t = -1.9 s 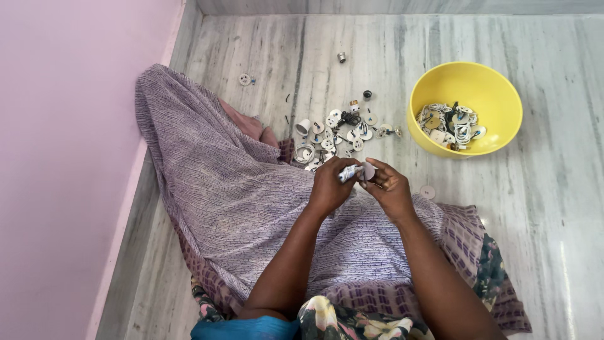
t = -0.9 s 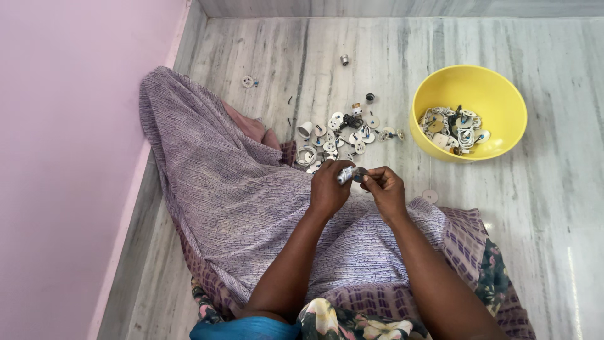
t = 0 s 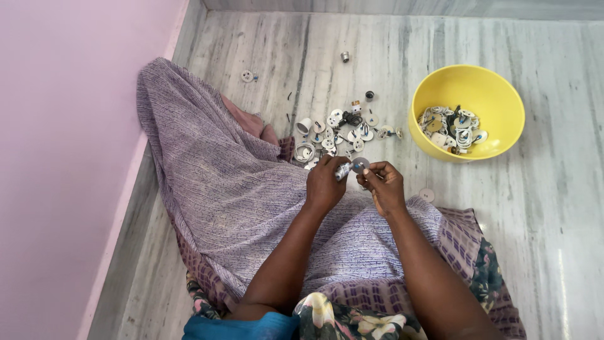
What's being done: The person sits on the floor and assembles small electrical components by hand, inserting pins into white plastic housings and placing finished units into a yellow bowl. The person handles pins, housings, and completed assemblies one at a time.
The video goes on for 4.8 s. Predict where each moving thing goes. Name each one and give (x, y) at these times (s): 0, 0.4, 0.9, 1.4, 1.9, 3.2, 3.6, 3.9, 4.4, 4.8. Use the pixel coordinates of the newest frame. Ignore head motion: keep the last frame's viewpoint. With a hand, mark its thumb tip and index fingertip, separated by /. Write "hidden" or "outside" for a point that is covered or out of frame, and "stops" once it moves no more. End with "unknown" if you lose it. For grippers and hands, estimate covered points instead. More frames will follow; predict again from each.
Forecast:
small blue-and-white cloth: (343, 171) (351, 175) (352, 175) (346, 170) (340, 165) (355, 172) (353, 172) (337, 167) (341, 167) (321, 163)
dark grey round disc: (360, 165) (358, 164) (358, 163) (356, 163) (350, 167) (360, 169) (360, 170) (350, 167) (352, 165) (439, 138)
left hand: (346, 174)/(347, 160) (354, 179)/(354, 164) (352, 179)/(352, 164) (347, 176)/(347, 162) (342, 170)/(342, 155) (351, 176)/(356, 163) (349, 176)/(356, 163) (337, 172)/(341, 157) (341, 171)/(346, 158) (324, 165)/(327, 152)
right hand: (366, 170)/(368, 167) (362, 171)/(365, 166) (362, 171)/(364, 166) (360, 172)/(362, 167) (354, 175)/(356, 170) (359, 173)/(359, 168) (357, 176)/(357, 168) (355, 174)/(356, 167) (358, 174)/(359, 168) (427, 140)/(441, 126)

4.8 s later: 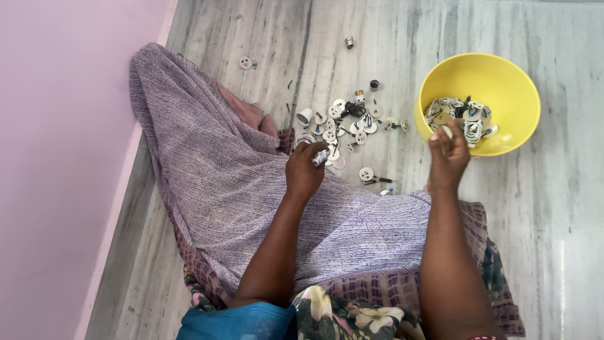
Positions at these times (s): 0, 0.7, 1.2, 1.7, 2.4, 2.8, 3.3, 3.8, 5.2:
small blue-and-white cloth: (320, 158) (334, 167) (340, 168) (347, 168) (347, 170) (360, 172) (370, 174) (360, 170) (353, 172)
dark grey round disc: (445, 133) (478, 99) stops
white-and-grey round disc: (366, 174) (375, 170) (364, 161) (361, 161) (361, 162) (369, 165) (376, 169) (365, 160) (360, 161)
left hand: (323, 159)/(326, 146) (335, 169)/(340, 157) (345, 170)/(346, 158) (351, 172)/(352, 156) (349, 174)/(354, 158) (360, 178)/(366, 162) (362, 174)/(374, 164) (355, 174)/(365, 160) (350, 179)/(354, 162)
right hand: (433, 135)/(449, 120) (376, 175)/(372, 166) (368, 160)/(365, 155) (360, 171)/(361, 155) (365, 168)/(361, 157) (373, 172)/(375, 165) (370, 173)/(369, 161) (366, 165)/(368, 158) (363, 165)/(364, 160)

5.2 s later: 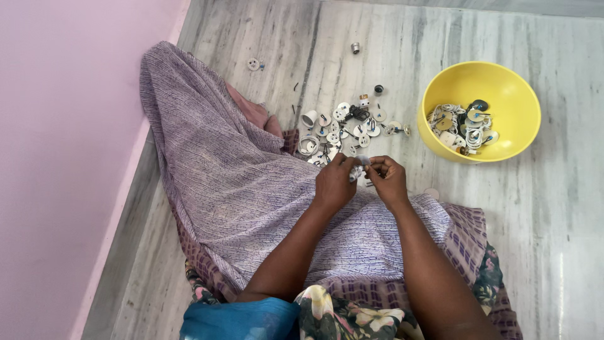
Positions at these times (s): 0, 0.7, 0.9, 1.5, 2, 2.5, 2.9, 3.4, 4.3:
small blue-and-white cloth: (356, 173) (359, 173) (353, 166) (360, 174) (351, 169) (361, 172) (350, 169) (348, 169) (337, 161)
white-and-grey round disc: (363, 162) (365, 168) (359, 166) (364, 168) (361, 163) (367, 169) (358, 166) (361, 163) (464, 113)
left hand: (352, 180)/(357, 164) (355, 178)/(361, 162) (353, 171)/(356, 155) (353, 179)/(363, 163) (346, 174)/(355, 161) (354, 177)/(364, 162) (346, 174)/(355, 159) (344, 173)/(354, 158) (334, 168)/(341, 152)
right hand: (365, 167)/(367, 162) (364, 172)/(363, 164) (363, 171)/(363, 164) (365, 172)/(363, 164) (366, 169)/(367, 162) (365, 173)/(364, 163) (362, 171)/(363, 165) (365, 168)/(365, 162) (447, 143)/(454, 135)

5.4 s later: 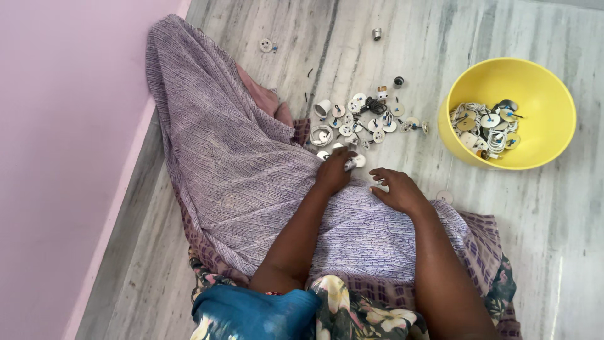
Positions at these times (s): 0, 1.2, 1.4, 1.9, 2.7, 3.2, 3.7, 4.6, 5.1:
small blue-and-white cloth: (350, 164) (355, 196) (352, 195) (366, 188) (355, 186) (356, 188) (356, 189) (365, 191) (362, 191)
coiled white cable: (322, 136) (385, 177) (387, 180) (379, 195) (369, 195) (368, 196) (369, 197) stops
left hand: (352, 170)/(356, 154) (366, 183)/(372, 172) (362, 182)/(365, 172) (374, 197)/(372, 181) (361, 189)/(361, 175) (362, 192)/(363, 175) (361, 193)/(364, 177) (367, 201)/(372, 181) (367, 198)/(369, 179)
right hand: (371, 191)/(371, 174) (388, 190)/(387, 177) (390, 194)/(389, 186) (377, 199)/(376, 191) (369, 205)/(369, 191) (370, 206)/(370, 193) (370, 207)/(370, 194) (374, 205)/(374, 196) (370, 204)/(368, 200)

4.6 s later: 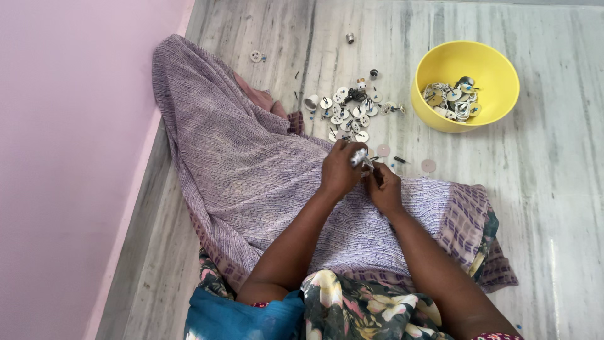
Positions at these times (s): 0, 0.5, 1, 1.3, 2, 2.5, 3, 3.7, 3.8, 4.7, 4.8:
small blue-and-white cloth: (359, 158) (356, 157) (369, 164) (352, 159) (352, 162) (346, 160) (365, 165) (348, 156) (353, 162) (376, 172) (371, 167)
left hand: (361, 166)/(363, 148) (360, 163)/(360, 146) (368, 173)/(372, 156) (353, 167)/(355, 148) (346, 170)/(354, 150) (347, 166)/(351, 146) (360, 173)/(368, 152) (348, 165)/(348, 143) (355, 171)/(355, 149) (370, 180)/(378, 160) (368, 172)/(371, 155)

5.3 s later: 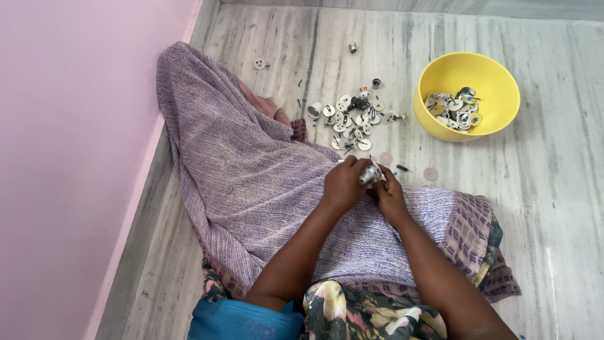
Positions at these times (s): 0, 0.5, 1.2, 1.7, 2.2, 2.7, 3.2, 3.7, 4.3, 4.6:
small blue-and-white cloth: (368, 175) (338, 162) (339, 169) (346, 174) (350, 176) (368, 177) (338, 165) (356, 174) (355, 172) (363, 178)
coiled white cable: (377, 172) (370, 172) (367, 172) (361, 180) (366, 175) (378, 174) (366, 172) (377, 164) (372, 166) (373, 169)
left hand: (367, 183)/(368, 165) (338, 168)/(340, 153) (357, 163)/(353, 148) (353, 181)/(357, 168) (350, 181)/(361, 170) (371, 186)/(375, 168) (342, 168)/(342, 155) (362, 179)/(362, 164) (357, 179)/(359, 164) (365, 184)/(368, 169)
right hand: (375, 180)/(373, 166) (376, 177)/(373, 164) (373, 181)/(368, 173) (360, 196)/(361, 190) (378, 179)/(376, 169) (377, 182)/(377, 167) (374, 180)/(374, 172) (379, 178)/(382, 169) (374, 180)/(377, 173) (376, 182)/(379, 174)

